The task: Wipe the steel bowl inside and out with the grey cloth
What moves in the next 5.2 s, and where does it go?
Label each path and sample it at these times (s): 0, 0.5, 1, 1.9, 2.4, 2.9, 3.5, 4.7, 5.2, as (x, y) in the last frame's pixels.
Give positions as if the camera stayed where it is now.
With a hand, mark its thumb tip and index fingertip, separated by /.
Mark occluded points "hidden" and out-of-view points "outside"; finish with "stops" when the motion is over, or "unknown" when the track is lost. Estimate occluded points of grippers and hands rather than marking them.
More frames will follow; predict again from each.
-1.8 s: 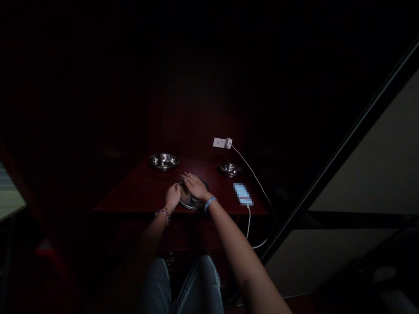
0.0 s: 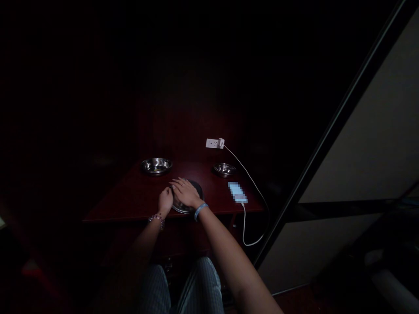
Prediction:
grey cloth: hidden (177, 184) (182, 181) (183, 180) (183, 180) (183, 180) (183, 180) hidden (201, 188)
right hand: (173, 187)/(169, 183) (173, 181)/(173, 182) (179, 179)/(182, 178) (180, 179)/(183, 177) (180, 179)/(183, 177) (180, 179)/(183, 177) (180, 179)/(183, 176) (187, 177)/(183, 176) (205, 185)/(200, 180)

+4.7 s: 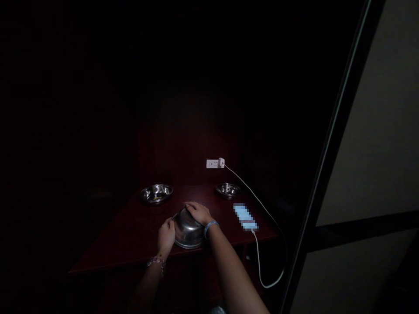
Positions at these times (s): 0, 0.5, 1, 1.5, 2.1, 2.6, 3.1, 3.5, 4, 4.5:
grey cloth: hidden (203, 216) (192, 211) (182, 206) (190, 207) (195, 208) (198, 213) (201, 217) (190, 220) (191, 213)
right hand: (187, 204)/(183, 203) (207, 212)/(202, 206) (177, 218)/(175, 208) (177, 207)/(175, 208) (185, 205)/(184, 203) (191, 208)/(196, 203) (164, 213)/(169, 214) (194, 205)/(188, 204) (181, 228)/(182, 214) (165, 218)/(166, 218)

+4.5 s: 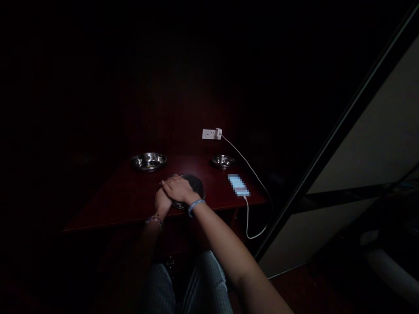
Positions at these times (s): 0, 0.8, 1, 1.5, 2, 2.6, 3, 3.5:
right hand: (162, 184)/(162, 185) (186, 172)/(187, 171) (189, 172)/(190, 172) (193, 181)/(197, 173) (176, 192)/(182, 178) (169, 190)/(176, 176) (174, 179)/(175, 172) (187, 172)/(189, 169)

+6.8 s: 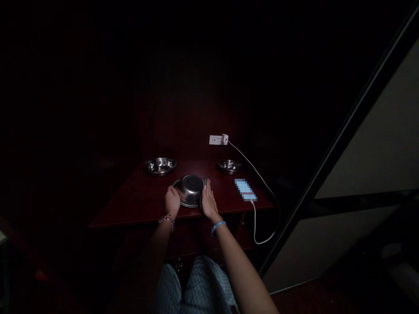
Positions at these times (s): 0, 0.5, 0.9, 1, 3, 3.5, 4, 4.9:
large steel bowl: (191, 191) (192, 192) (194, 193) (194, 193) (195, 195) (195, 196) (198, 197) (198, 197)
grey cloth: (204, 188) (205, 191) (208, 190) hidden (206, 182) (209, 181) (222, 181) (223, 180)
left hand: (173, 187)/(177, 185) (172, 188)/(177, 185) (174, 188)/(180, 187) (175, 188)/(181, 187) (176, 189)/(182, 188) stops
right hand: (204, 187)/(207, 178) (208, 184)/(207, 181) (211, 180)/(205, 177) unknown

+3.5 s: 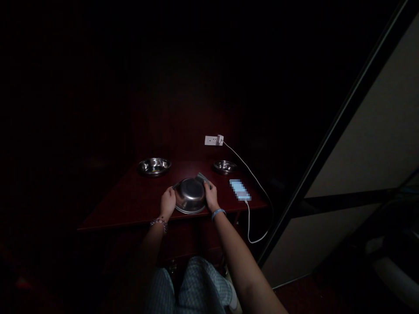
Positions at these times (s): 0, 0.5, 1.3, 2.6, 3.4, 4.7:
grey cloth: (204, 181) (217, 181) (219, 180) hidden (199, 183) (192, 183)
right hand: (206, 180)/(203, 179) (224, 181)/(217, 177) (225, 181)/(220, 178) unknown

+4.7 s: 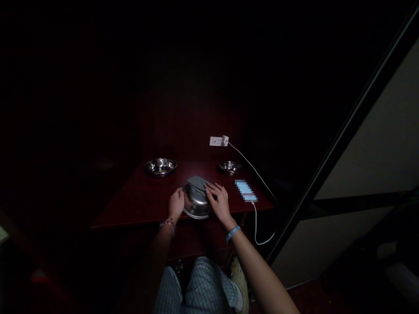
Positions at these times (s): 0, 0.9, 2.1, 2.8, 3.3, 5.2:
right hand: (206, 190)/(202, 185) (206, 199)/(203, 189) (207, 189)/(202, 187) (193, 188)/(188, 179) (200, 186)/(194, 181) (182, 181)/(182, 183)

